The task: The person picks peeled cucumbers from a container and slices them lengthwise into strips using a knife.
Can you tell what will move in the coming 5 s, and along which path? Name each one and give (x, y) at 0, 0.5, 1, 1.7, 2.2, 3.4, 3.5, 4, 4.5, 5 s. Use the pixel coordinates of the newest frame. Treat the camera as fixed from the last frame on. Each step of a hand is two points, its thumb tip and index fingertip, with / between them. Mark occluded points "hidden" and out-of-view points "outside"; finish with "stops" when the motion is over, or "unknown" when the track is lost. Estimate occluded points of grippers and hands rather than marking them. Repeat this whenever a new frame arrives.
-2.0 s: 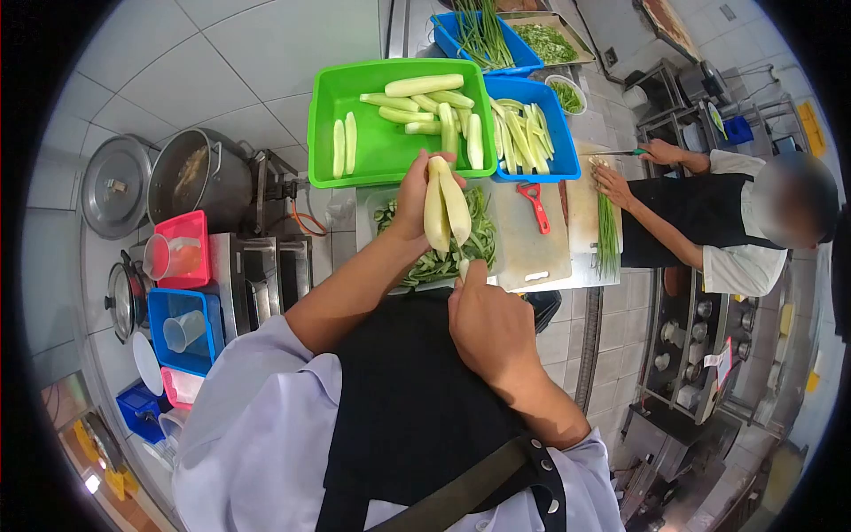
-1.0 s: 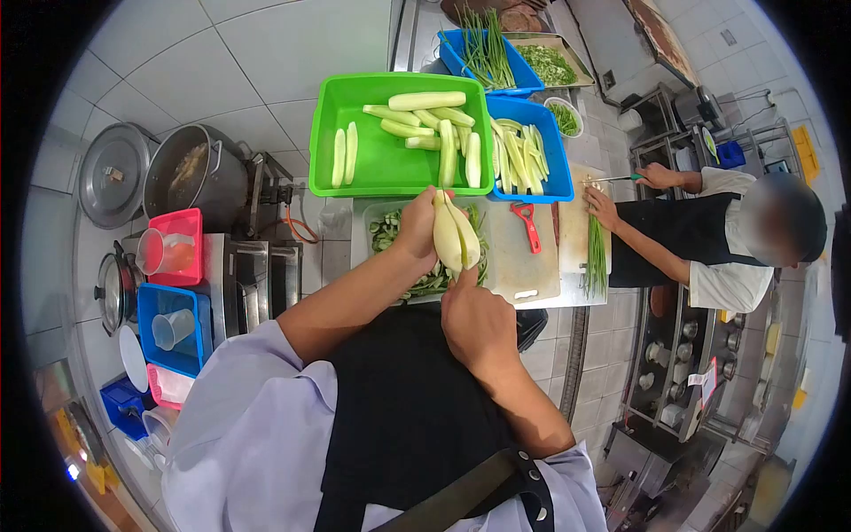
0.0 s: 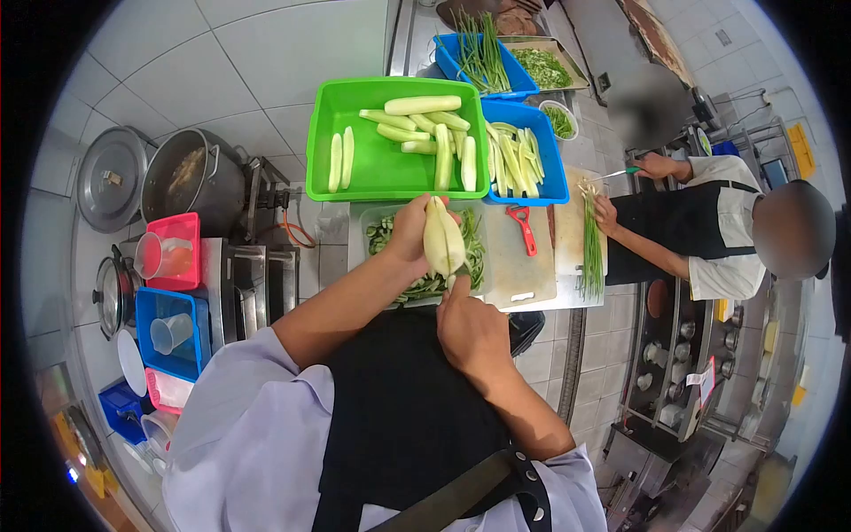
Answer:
white-handled knife: (451, 281) hidden hidden hidden hidden (485, 282) (483, 286) stops
split peeled cucumber: (443, 238) (439, 252) (441, 256) (449, 264) (451, 266) (448, 272) (448, 274) (452, 277) stops
left hand: (429, 192)/(447, 198) (437, 204)/(454, 213) (440, 200)/(455, 210) (467, 209)/(470, 214) (470, 209)/(470, 208) (473, 256)/(475, 249) (475, 259)/(475, 253) (478, 267)/(477, 257) stops
right hand: (451, 297)/(459, 310) (457, 300)/(471, 280) (453, 301)/(468, 281) (457, 295)/(470, 281) (461, 291)/(473, 275) (516, 289)/(520, 270) (562, 291)/(540, 270) (609, 325)/(584, 296) (610, 345)/(601, 307) (625, 352)/(619, 310)

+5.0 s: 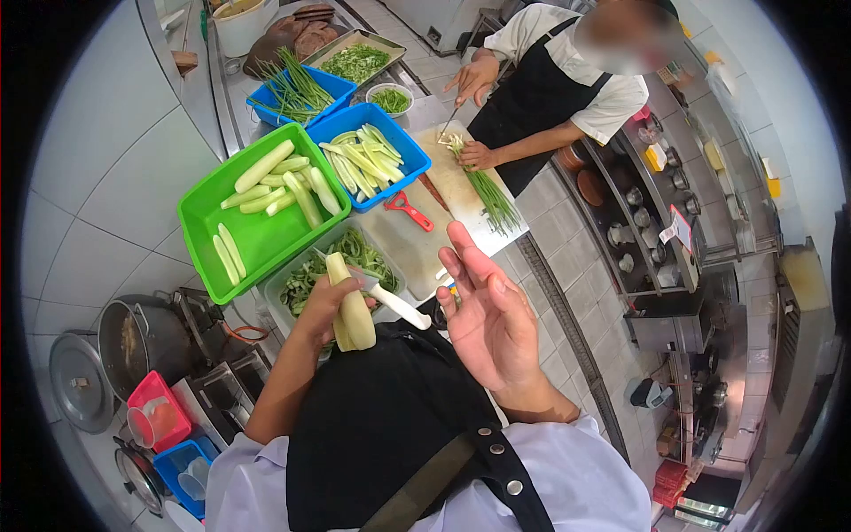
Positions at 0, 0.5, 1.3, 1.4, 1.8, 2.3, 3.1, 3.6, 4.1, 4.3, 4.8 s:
white-handled knife: (382, 294) (386, 298) (354, 261) (371, 265) (410, 294) (396, 286) (434, 280) (427, 266) (430, 272) (471, 251) (465, 296)
split peeled cucumber: (350, 305) (350, 305) (319, 275) (334, 275) (372, 294) (356, 302) (361, 295) (377, 278) (351, 296) (350, 286) (399, 229)
left hand: (362, 281)/(359, 274) (362, 282)/(361, 274) (322, 248)/(323, 244) (342, 249)/(342, 244) (397, 276)/(394, 266) (380, 289)/(375, 282) (390, 277)/(388, 289) (403, 264)/(398, 271) (373, 283)/(371, 294) (372, 256)/(373, 282) (408, 219)/(407, 219)
right hand: (499, 282)/(465, 247) (456, 285)/(456, 230) (443, 379)/(437, 377) (461, 344)/(463, 361) (411, 310)/(413, 294) (405, 302)/(411, 295) (444, 293)/(449, 283) (434, 278)/(441, 275) (440, 284)/(449, 278) (482, 272)/(486, 269) (474, 313)/(462, 320)

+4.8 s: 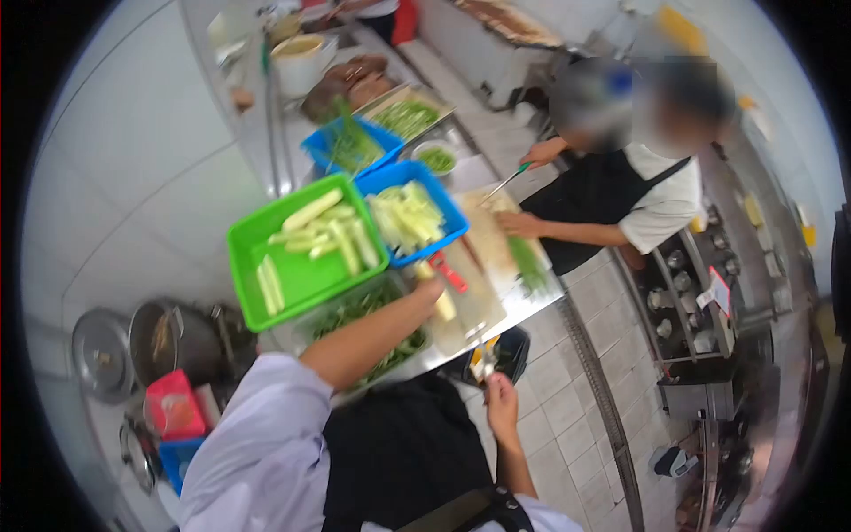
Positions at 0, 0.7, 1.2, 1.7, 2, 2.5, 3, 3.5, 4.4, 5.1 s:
white-handled knife: (485, 359) (494, 327) (408, 320) (376, 337) (378, 339) (375, 344) (374, 350) (380, 353) (398, 352) (412, 341)
split peeled cucumber: (433, 287) (438, 300) (361, 300) (328, 280) (329, 279) (330, 279) (336, 285) (353, 296) (375, 302) (395, 301)
left hand: (443, 279)/(443, 277) (441, 297)/(442, 272) (314, 268)/(327, 245) (282, 256)/(297, 236) (285, 255)/(299, 235) (285, 258)/(297, 239) (293, 261)/(307, 245) (311, 264)/(325, 251) (336, 265)/(351, 253) (352, 258)/(379, 247)
right hand: (492, 376)/(481, 381) (489, 351)/(478, 352) (406, 354)/(404, 345) (384, 370)/(387, 354) (384, 373)/(390, 359) (388, 378)/(392, 368) (381, 380)/(392, 368) (380, 373)/(391, 362) (396, 365)/(409, 357) (412, 354)/(425, 348)

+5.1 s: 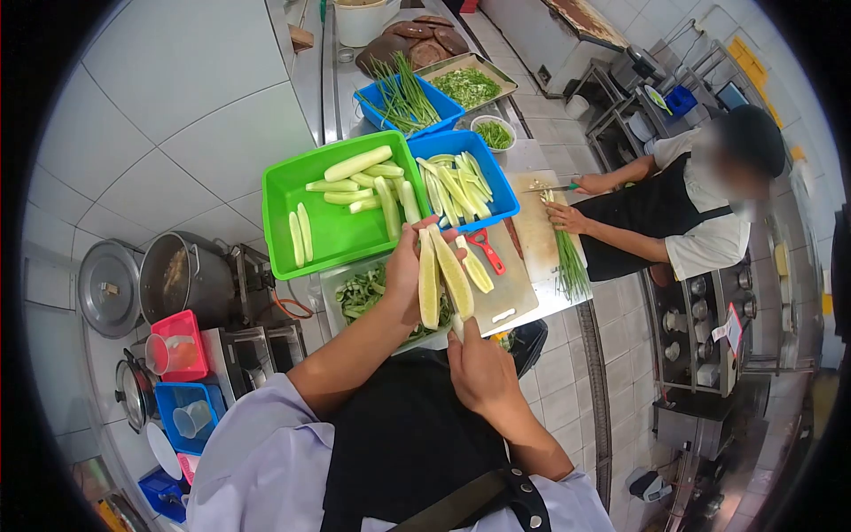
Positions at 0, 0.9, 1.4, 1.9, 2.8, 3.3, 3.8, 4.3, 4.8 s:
split peeled cucumber: (443, 275) (449, 289) (452, 287) (449, 274) (467, 270) (462, 263) (460, 259) (456, 260) (450, 257)
left hand: (405, 223)/(435, 216) (419, 239)/(440, 242) (419, 242)/(444, 243) (430, 232)/(441, 232) (444, 235)/(460, 233) (433, 228)/(453, 222) (436, 217)/(451, 216) (443, 209)/(452, 211) (430, 209)/(443, 211)
right hand: (454, 336)/(468, 331) (452, 339)/(460, 337) (451, 331)/(457, 333) (467, 308)/(474, 310) (485, 295)/(484, 281) (494, 296)/(495, 289) (495, 291)/(495, 288) (487, 285)/(490, 282) (487, 275)/(488, 268)

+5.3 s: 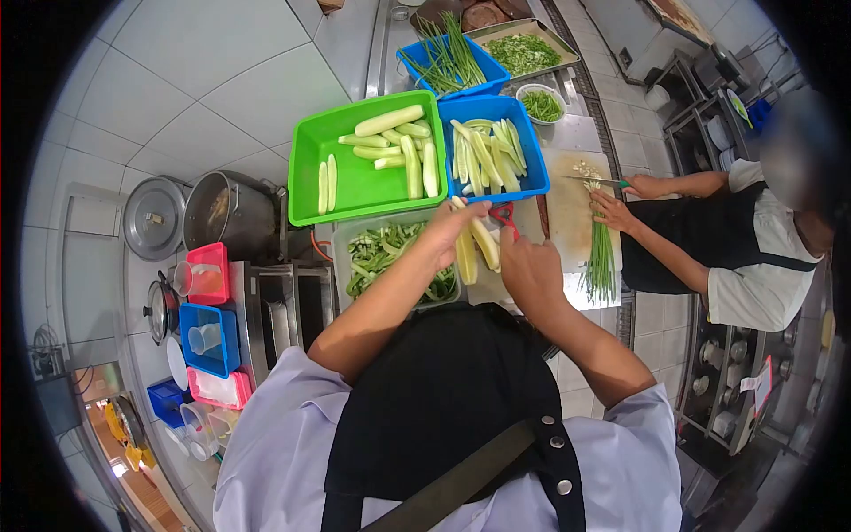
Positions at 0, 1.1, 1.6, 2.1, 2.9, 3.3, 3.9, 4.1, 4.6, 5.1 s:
white-handled knife: hidden (550, 255) (555, 303) (563, 293) (442, 256) (436, 254) (442, 247) (440, 250) (444, 260) (448, 266)
split peeled cucumber: (472, 241) (458, 203) (483, 152) stops
peeled cucumber half: (491, 238) (491, 238) (499, 257) (509, 248) (397, 188) (407, 201) (424, 209) (419, 209) (430, 214) (436, 218)
left hand: (487, 203)/(477, 202) (482, 179)/(479, 187) (506, 255)/(520, 245) (505, 261)/(514, 239) (356, 145)/(364, 148) (360, 156)/(371, 160) (378, 174)/(401, 178) (370, 178)/(395, 178) (388, 185)/(406, 184) (392, 185)/(418, 179)
right hand: (513, 248)/(513, 242) (552, 267)/(556, 265) (554, 314)/(554, 311) (559, 307)/(559, 303) (446, 288)/(457, 271) (439, 286)/(452, 272) (443, 282)/(459, 273) stops

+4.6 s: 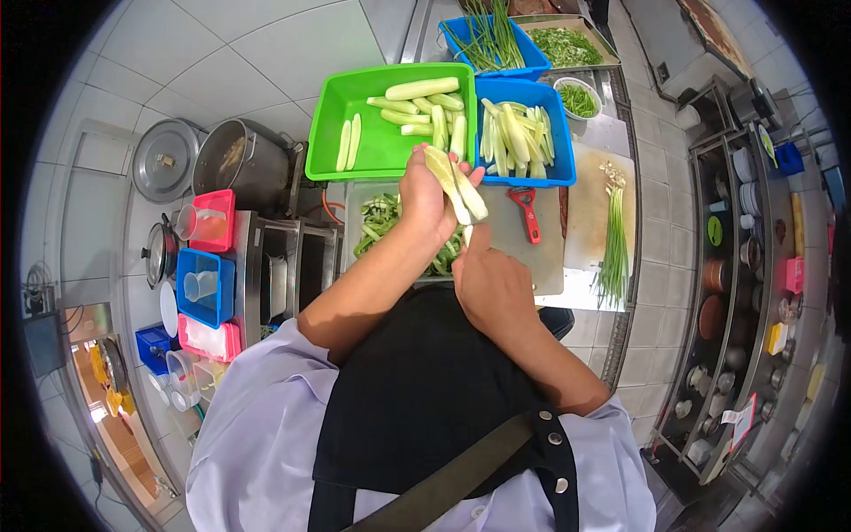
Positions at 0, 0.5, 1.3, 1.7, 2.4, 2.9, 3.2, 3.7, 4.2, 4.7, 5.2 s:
white-handled knife: (467, 231) (469, 238) hidden hidden (429, 157) (447, 162) (475, 246) (524, 294) (528, 300) (491, 279) (413, 269)
peeled cucumber half: (455, 185) (461, 189) (461, 200) (462, 206) (470, 218) (485, 236) (475, 202) (522, 137) (506, 135) stops
whole peeled cucumber: (439, 126) (439, 126) (439, 126) (439, 126) (439, 126) (439, 126) (439, 126) (439, 126) (439, 137) (435, 131) (364, 156)
left hand: (419, 148)/(438, 149) (423, 147)/(451, 146) (416, 145)/(452, 150) (419, 148)/(452, 153) (423, 161)/(459, 164) (445, 167)/(483, 187) (435, 144)/(460, 155) (505, 81)/(504, 97) (446, 130)/(427, 124) (451, 141)/(428, 123) (366, 130)/(392, 129)
right hand: (463, 254)/(480, 247) (465, 254)/(480, 249) (463, 259)/(476, 245) (461, 261)/(475, 237) (450, 247)/(457, 250) (460, 255)/(462, 231) (476, 271)/(490, 277) (525, 326)/(532, 323) (527, 334)/(528, 338) (479, 298)/(486, 303) (407, 291)/(408, 288)

